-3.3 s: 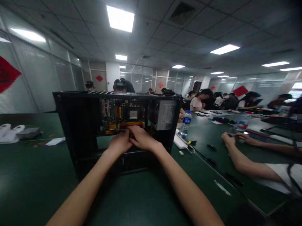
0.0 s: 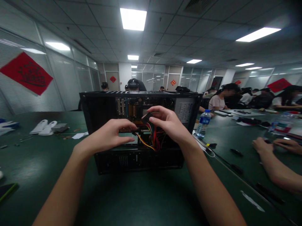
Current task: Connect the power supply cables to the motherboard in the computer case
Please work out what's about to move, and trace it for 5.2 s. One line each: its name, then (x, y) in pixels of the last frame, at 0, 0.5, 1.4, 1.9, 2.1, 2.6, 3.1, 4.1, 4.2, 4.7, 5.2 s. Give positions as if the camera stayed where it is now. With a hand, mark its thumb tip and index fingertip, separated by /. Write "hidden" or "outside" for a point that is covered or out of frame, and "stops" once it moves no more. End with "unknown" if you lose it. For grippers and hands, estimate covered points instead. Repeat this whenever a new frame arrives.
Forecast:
multicolored power cable bundle with black connector: (152, 131) (151, 131) (145, 137) (146, 139) (147, 141) (146, 146) (147, 137) (143, 138) stops
left hand: (136, 139)/(138, 131) (135, 139)/(139, 135) (138, 132)/(139, 121) (139, 139)/(144, 122) (137, 140)/(144, 125) (136, 138)/(141, 125) (143, 128)/(146, 128) (141, 136)/(140, 141) stops
right hand: (149, 119)/(147, 113) (149, 117)/(148, 111) (142, 124)/(138, 118) (141, 127)/(135, 118) (139, 128)/(133, 120) (139, 137)/(132, 137) (149, 127)/(145, 124) (149, 135)/(146, 134) stops

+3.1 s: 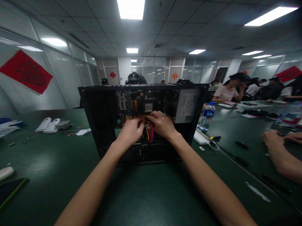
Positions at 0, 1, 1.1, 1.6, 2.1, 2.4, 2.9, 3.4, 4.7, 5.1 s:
left hand: (145, 123)/(148, 123) (144, 130)/(142, 135) (144, 130)/(142, 136) (144, 131)/(142, 136) (144, 131)/(142, 136) (145, 131)/(142, 136) (145, 130)/(142, 135) (144, 131)/(143, 135) (145, 128)/(143, 132) (145, 128)/(143, 131)
right hand: (151, 121)/(147, 119) (151, 130)/(148, 129) (151, 130)/(148, 129) (151, 131)/(148, 129) (151, 131)/(146, 128) (152, 131)/(147, 128) (151, 130)/(147, 128) (151, 130)/(148, 129) (151, 128)/(150, 126) (149, 129)/(148, 126)

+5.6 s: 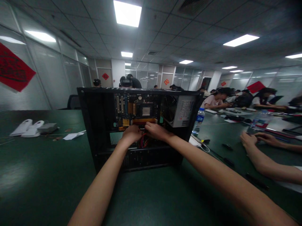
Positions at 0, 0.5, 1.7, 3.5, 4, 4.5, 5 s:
left hand: (142, 132)/(140, 135) (143, 132)/(140, 135) (143, 129)/(139, 132) (145, 138)/(148, 131) (143, 138)/(145, 132) unknown
right hand: (146, 133)/(146, 131) (146, 131)/(146, 130) (152, 131)/(148, 130) (146, 141)/(133, 130) (146, 140)/(135, 129) (145, 140)/(137, 127) (145, 140)/(138, 126)

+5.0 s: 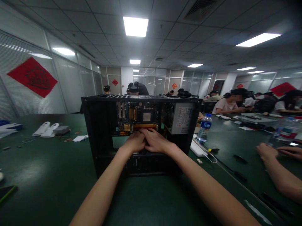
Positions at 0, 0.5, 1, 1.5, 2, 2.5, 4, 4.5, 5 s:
multicolored power cable bundle with black connector: hidden hidden hidden (146, 141) (159, 137) (150, 139) (154, 142) (152, 144) (148, 134)
left hand: (144, 141)/(145, 138) (144, 141)/(145, 139) (147, 142)/(148, 142) (140, 127)/(138, 135) (138, 121)/(133, 132) (136, 123)/(137, 121) (146, 141)/(151, 119) (143, 141)/(147, 123) (142, 141)/(146, 124)
right hand: (145, 146)/(138, 132) (145, 145)/(139, 133) (147, 145)/(139, 134) (148, 142)/(145, 143) (140, 160)/(139, 160) (141, 130)/(143, 134) (146, 128)/(146, 138) (143, 136)/(139, 131) (144, 139)/(134, 126)

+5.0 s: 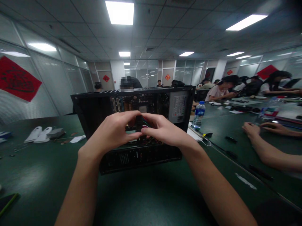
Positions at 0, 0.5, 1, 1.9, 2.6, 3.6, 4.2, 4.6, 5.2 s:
multicolored power cable bundle with black connector: (145, 126) (150, 136) (148, 136) (147, 134) (143, 137) stops
left hand: (140, 133)/(142, 117) (141, 135)/(142, 118) (140, 136)/(141, 120) (143, 128)/(142, 136) (141, 131)/(139, 138) (140, 131)/(138, 135) (139, 131)/(137, 135) (140, 132)/(139, 136) (142, 129)/(139, 136)
right hand: (142, 131)/(130, 120) (141, 128)/(133, 121) (144, 127)/(136, 124) (147, 124)/(146, 123) (148, 131)/(149, 129) (148, 131)/(149, 129) (148, 132)/(149, 129) (149, 132)/(148, 131) (147, 129)/(145, 128)

